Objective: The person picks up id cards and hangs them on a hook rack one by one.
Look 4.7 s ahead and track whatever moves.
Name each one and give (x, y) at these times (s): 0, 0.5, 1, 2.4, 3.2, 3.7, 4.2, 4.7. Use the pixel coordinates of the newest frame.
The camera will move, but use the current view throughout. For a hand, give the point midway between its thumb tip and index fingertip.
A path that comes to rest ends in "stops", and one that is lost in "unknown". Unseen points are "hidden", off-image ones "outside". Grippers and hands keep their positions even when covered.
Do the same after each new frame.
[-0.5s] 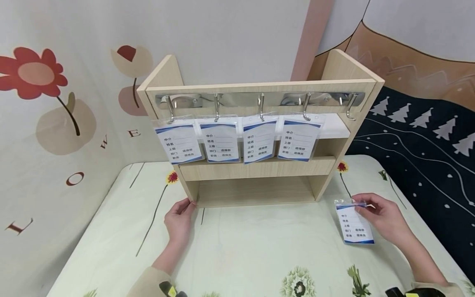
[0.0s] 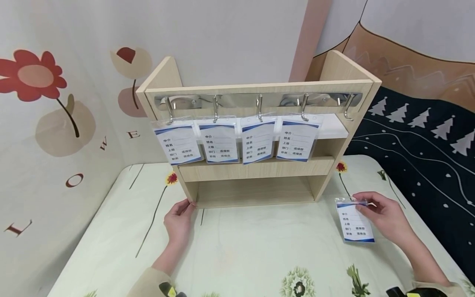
blue and white ID card in clear sleeve: (355, 221) (357, 216) (358, 206) (355, 174) (348, 151) (347, 146) (344, 147) (336, 143)
right hand: (351, 202) (355, 197) (359, 189) (360, 156) (358, 133) (357, 124) (353, 124) (349, 123)

